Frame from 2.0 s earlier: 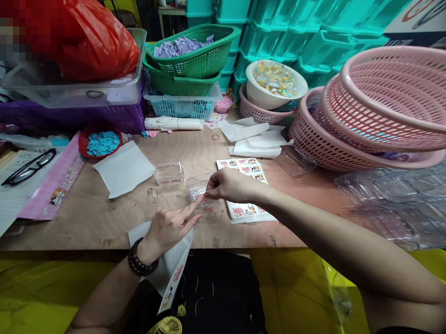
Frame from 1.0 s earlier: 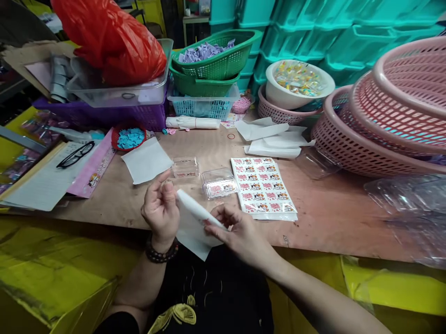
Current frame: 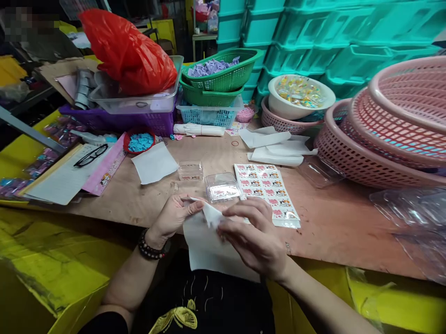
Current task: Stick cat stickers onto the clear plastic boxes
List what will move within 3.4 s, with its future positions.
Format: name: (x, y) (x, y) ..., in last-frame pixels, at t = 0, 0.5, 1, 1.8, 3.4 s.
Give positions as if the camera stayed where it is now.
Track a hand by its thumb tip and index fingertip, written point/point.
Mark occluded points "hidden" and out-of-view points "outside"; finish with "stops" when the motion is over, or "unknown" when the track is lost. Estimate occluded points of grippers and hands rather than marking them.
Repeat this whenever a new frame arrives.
clear plastic box: (223, 187) (223, 187) (223, 187) hidden (221, 200)
white sticker backing sheet: (213, 243) (147, 165) stops
cat sticker: hidden (231, 227) (228, 205) (221, 186) (221, 192)
left hand: (201, 200)/(199, 201) (143, 152)/(131, 143) (214, 205)/(207, 191) unknown
right hand: (227, 226)/(221, 229) (230, 211)/(232, 216) (233, 209)/(232, 197) (223, 173)/(232, 179) (219, 186)/(230, 195)

